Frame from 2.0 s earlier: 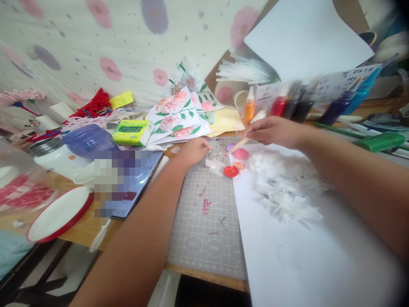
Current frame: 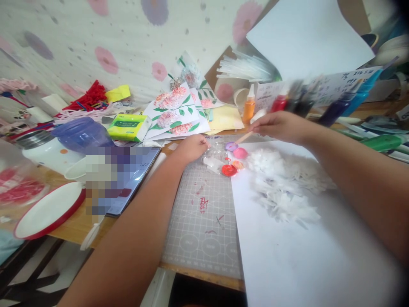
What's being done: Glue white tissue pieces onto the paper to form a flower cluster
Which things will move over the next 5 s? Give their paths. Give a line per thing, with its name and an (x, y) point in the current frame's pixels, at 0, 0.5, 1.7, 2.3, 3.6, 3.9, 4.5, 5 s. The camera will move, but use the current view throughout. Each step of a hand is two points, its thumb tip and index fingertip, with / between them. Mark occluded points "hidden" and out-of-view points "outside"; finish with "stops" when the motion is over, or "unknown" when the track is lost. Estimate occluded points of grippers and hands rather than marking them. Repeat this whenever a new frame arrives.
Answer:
wooden craft stick: (244, 137) (245, 137) (243, 134) (240, 146) (242, 148) (242, 148) (241, 151) (241, 152)
right hand: (252, 131)/(248, 133) (254, 130)/(250, 132) (255, 128)/(251, 131) (246, 140)/(243, 143) (250, 143)/(244, 145) (250, 143)/(244, 146) stops

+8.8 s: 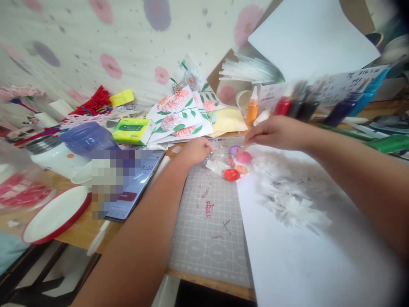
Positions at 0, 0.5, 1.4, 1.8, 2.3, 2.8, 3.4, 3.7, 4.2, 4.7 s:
wooden craft stick: (243, 149) (242, 150) (245, 145) (245, 151) (244, 151) (245, 148) (275, 145) (312, 155) (322, 172) (313, 171)
clear plastic paint palette: (228, 161) (226, 161) (227, 160) (226, 159) (226, 160) (226, 159) (217, 153) (235, 145) stops
left hand: (213, 149)/(208, 154) (213, 149)/(208, 153) (213, 148)/(208, 153) (212, 148)/(208, 152) (213, 148)/(208, 153) (213, 149)/(208, 153) (203, 140)/(199, 144) (233, 129)/(229, 135) (260, 169)/(257, 175) (260, 172)/(260, 176)
right hand: (253, 140)/(246, 145) (253, 141)/(247, 147) (255, 141)/(248, 145) (255, 142)/(249, 148) (255, 144)/(249, 149) (255, 141)/(249, 145) (290, 132)/(282, 138) (331, 144)/(322, 147) (331, 155)/(337, 156) (326, 161)/(330, 160)

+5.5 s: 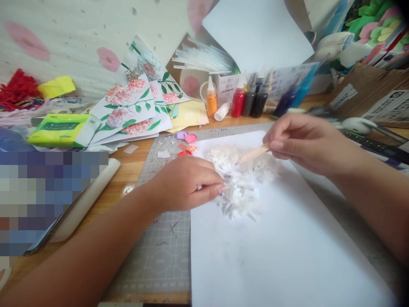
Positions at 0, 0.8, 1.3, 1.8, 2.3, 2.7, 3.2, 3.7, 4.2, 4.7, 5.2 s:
wooden craft stick: (254, 154) (251, 140) (247, 149) (251, 178) (272, 157) (254, 181) (263, 169) (322, 93) (323, 80) (318, 84) (274, 140)
left hand: (223, 187)/(219, 195) (191, 160)/(171, 165) (182, 139)/(186, 142) (192, 149)/(191, 155) (193, 151)/(192, 156) (195, 152)/(191, 159) (195, 152)/(188, 161) (196, 152)/(188, 161) (194, 158)/(194, 158) (177, 133)/(168, 146) (187, 146)/(176, 155)
right hand: (270, 145)/(276, 142) (265, 138)/(264, 136) (260, 146)/(261, 146) (261, 168)/(264, 168) (281, 145)/(285, 148) (262, 171)/(266, 170) (283, 153)/(284, 154) (345, 91)/(350, 95) (333, 93)/(353, 93) (324, 99)/(343, 98) (294, 139)/(299, 137)

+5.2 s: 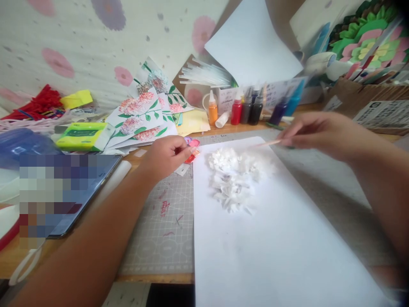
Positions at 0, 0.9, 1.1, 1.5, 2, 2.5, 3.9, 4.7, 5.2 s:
wooden craft stick: (266, 144) (231, 178) (239, 174) (251, 161) (242, 154) (246, 143) (242, 171) (230, 183) (233, 181)
left hand: (192, 149)/(182, 157) (196, 154)/(188, 161) (196, 154)/(188, 162) (197, 155)/(186, 162) (158, 125)/(158, 138) (206, 173)/(190, 178) (209, 183)/(191, 184) stops
right hand: (282, 142)/(287, 141) (249, 174)/(251, 176) (254, 171)/(256, 171) (269, 157)/(273, 157) (255, 153)/(257, 150) (262, 141)/(262, 142) (254, 166)/(255, 170) (246, 176)/(240, 180) (250, 174)/(246, 178)

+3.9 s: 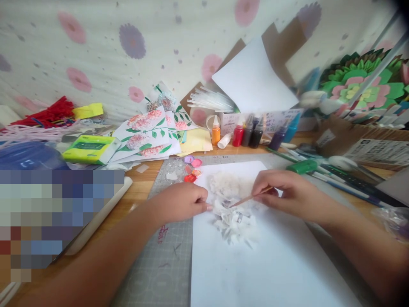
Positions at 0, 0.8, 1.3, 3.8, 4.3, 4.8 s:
wooden craft stick: (244, 200) (233, 212) (235, 211) (273, 185) (275, 185) (277, 184)
right hand: (256, 197)/(257, 199) (248, 207)/(242, 209) (253, 205)/(248, 208) (279, 183)/(280, 184) unknown

